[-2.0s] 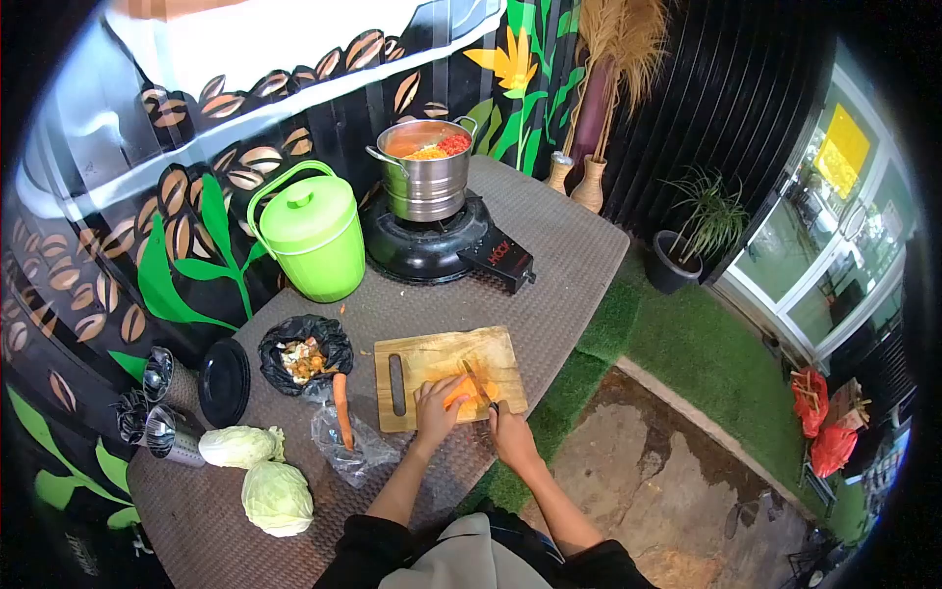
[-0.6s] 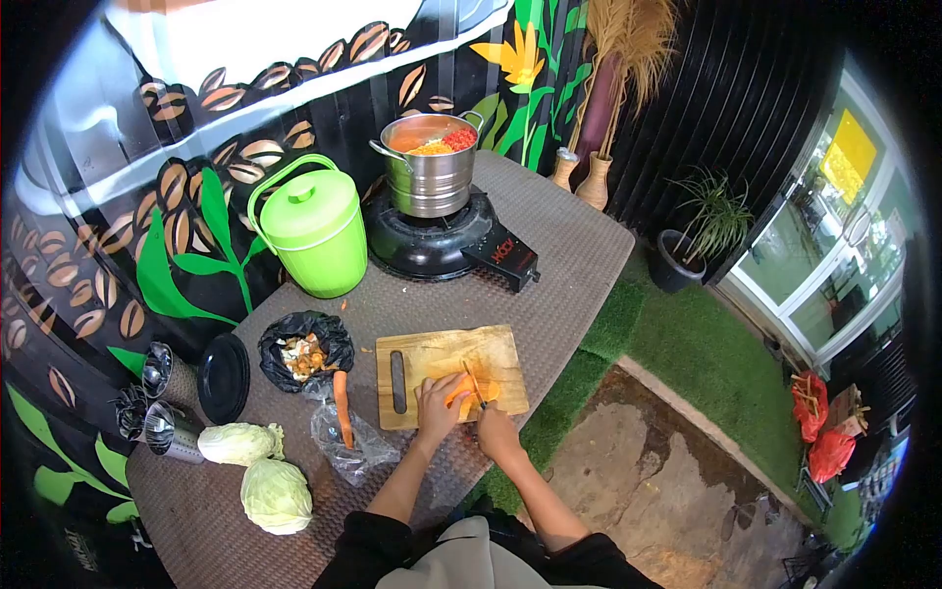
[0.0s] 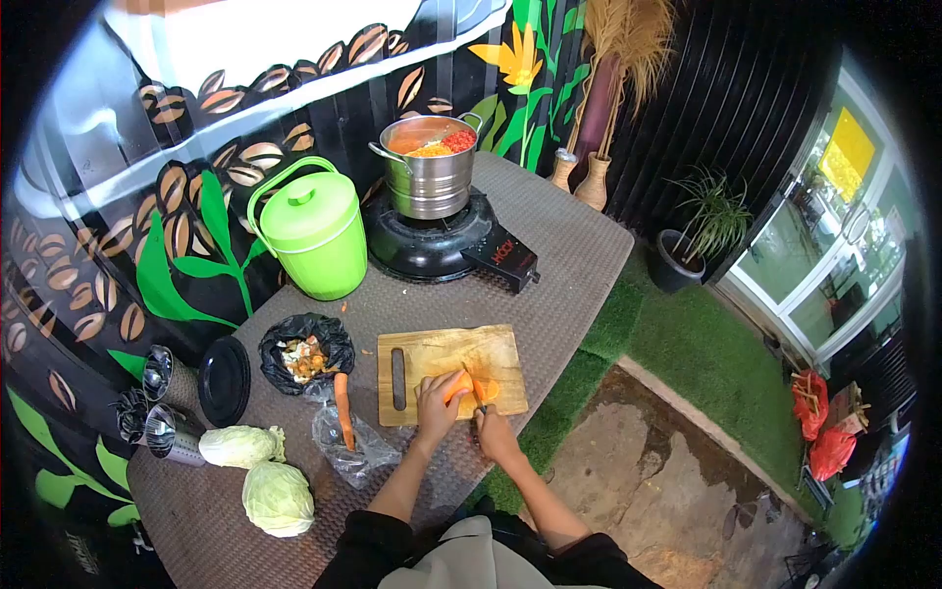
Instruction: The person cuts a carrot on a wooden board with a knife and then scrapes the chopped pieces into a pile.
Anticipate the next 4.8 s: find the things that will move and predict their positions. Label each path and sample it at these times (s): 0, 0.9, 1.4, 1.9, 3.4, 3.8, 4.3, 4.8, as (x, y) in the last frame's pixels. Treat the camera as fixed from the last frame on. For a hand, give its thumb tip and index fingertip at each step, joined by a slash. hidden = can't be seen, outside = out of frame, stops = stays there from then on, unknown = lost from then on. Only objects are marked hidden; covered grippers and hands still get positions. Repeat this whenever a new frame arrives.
black-handled kitchen knife: (474, 389) (505, 379) (498, 378) (510, 385) (491, 383) stops
long peeled carrot chunk: (456, 389) (393, 381) (395, 391) stops
short round carrot piece: (480, 389) (480, 389) (488, 394) (449, 385) (435, 385) stops
left hand: (466, 391)/(462, 372) (400, 378)/(382, 364) (494, 402)/(491, 380) (456, 391)/(450, 375) (483, 388)/(480, 375) stops
right hand: (479, 410)/(489, 416) (505, 403)/(514, 405) (498, 405)/(504, 398) (504, 415)/(506, 412) (496, 406)/(507, 409) stops

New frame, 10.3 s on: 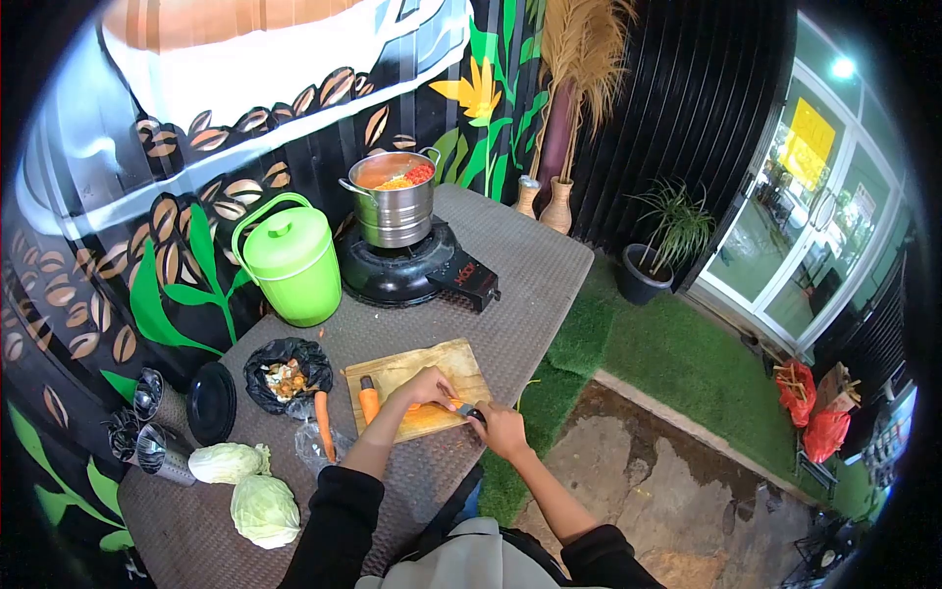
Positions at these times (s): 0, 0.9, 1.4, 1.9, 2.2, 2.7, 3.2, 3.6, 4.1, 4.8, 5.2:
black-handled kitchen knife: (465, 408) (494, 399) (491, 403) (483, 410) (481, 403) (471, 404) (467, 406) (470, 410) (470, 402) (459, 390) (455, 388)
left hand: (451, 410)/(456, 398) (443, 391)/(455, 391) (442, 400)/(456, 392) (449, 399)/(449, 392) (446, 397)/(445, 389) (438, 400)/(440, 386) (446, 399)/(442, 388) (450, 402)/(445, 392) (446, 397)/(445, 390) stops
right hand: (471, 418)/(483, 413) (509, 419)/(515, 417) (501, 419)/(506, 418) (496, 425)/(502, 428) (492, 421)/(498, 425) (479, 424)/(486, 422) (477, 426)/(484, 427) (478, 428)/(485, 427) (481, 419)/(489, 420) (467, 406)/(481, 410) (462, 402)/(474, 406)

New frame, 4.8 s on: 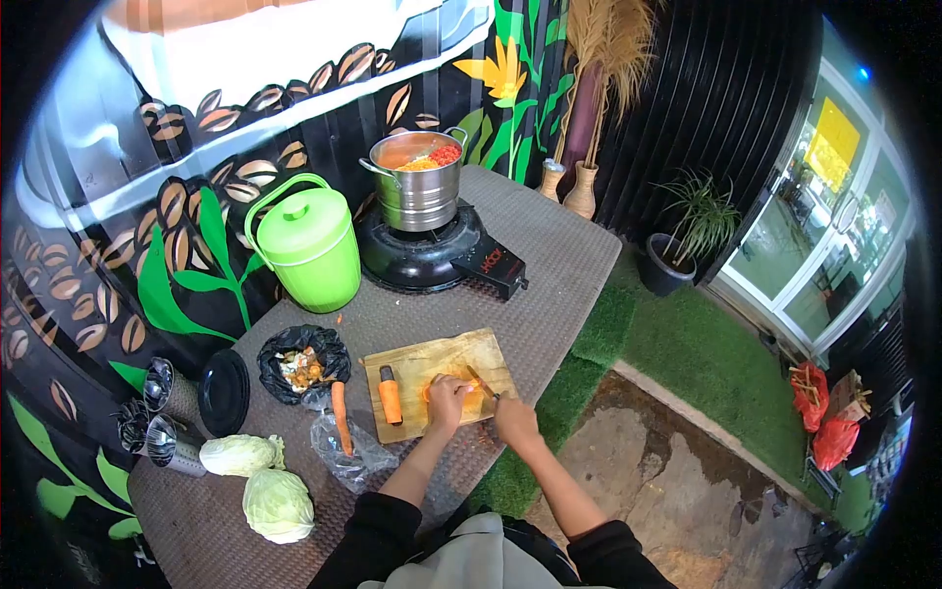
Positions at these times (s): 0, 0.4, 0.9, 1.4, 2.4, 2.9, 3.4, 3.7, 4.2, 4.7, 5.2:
black-handled kitchen knife: (484, 384) (479, 382) (476, 384) (474, 379) (474, 381) (470, 376) (469, 379) stops
right hand: (492, 401)/(506, 406) (487, 398)/(498, 401) (483, 407)/(494, 410) (481, 400)/(492, 401) (481, 399)/(493, 400) (480, 389)/(491, 397) (478, 399)/(491, 402) (475, 405)/(488, 406) stops

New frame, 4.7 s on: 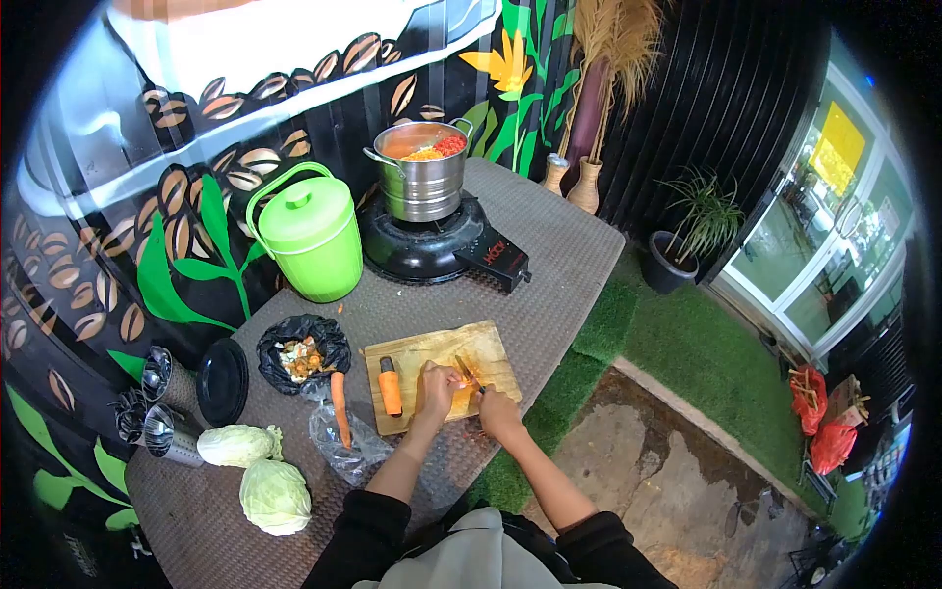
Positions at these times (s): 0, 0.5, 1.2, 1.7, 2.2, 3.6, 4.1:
left hand: (462, 383)/(459, 379) (463, 384)/(460, 381) (457, 383)/(457, 381) (446, 385)/(444, 379) (440, 395)/(426, 378) (459, 395)/(446, 377) (457, 392)/(445, 376)

